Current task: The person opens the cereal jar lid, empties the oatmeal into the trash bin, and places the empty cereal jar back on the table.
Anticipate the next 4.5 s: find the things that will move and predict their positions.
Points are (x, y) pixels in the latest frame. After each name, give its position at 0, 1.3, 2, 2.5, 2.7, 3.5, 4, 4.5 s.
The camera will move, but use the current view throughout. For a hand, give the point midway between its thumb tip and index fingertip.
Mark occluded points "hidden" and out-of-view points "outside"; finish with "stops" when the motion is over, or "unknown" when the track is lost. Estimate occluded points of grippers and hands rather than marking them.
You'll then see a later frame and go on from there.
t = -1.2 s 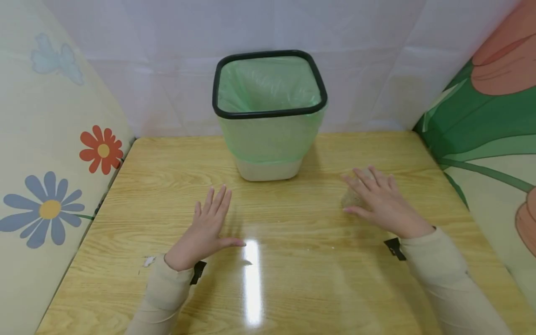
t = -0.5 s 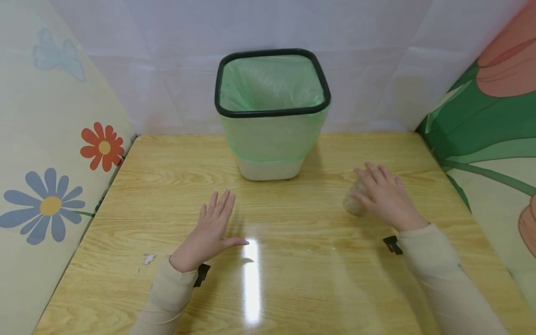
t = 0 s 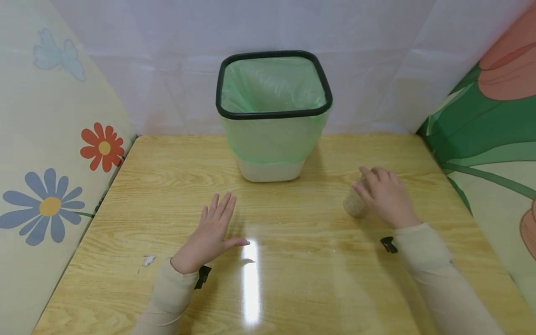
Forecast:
small clear cereal jar: (358, 200) (341, 203) (329, 205) (320, 206) (317, 206) (307, 208) (302, 208) (297, 208)
right hand: (369, 176) (351, 180) (338, 182) (329, 184) (325, 185) (314, 186) (309, 187) (303, 188)

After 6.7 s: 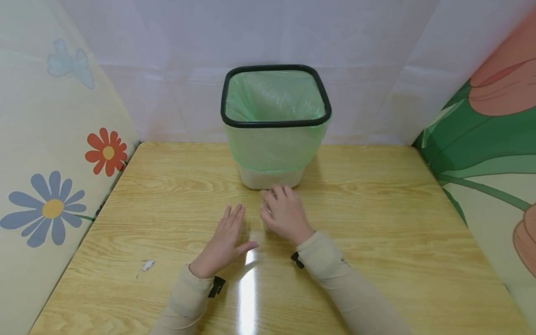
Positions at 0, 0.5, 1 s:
small clear cereal jar: (268, 219) (259, 221) (251, 224)
right hand: (273, 200) (264, 202) (257, 205)

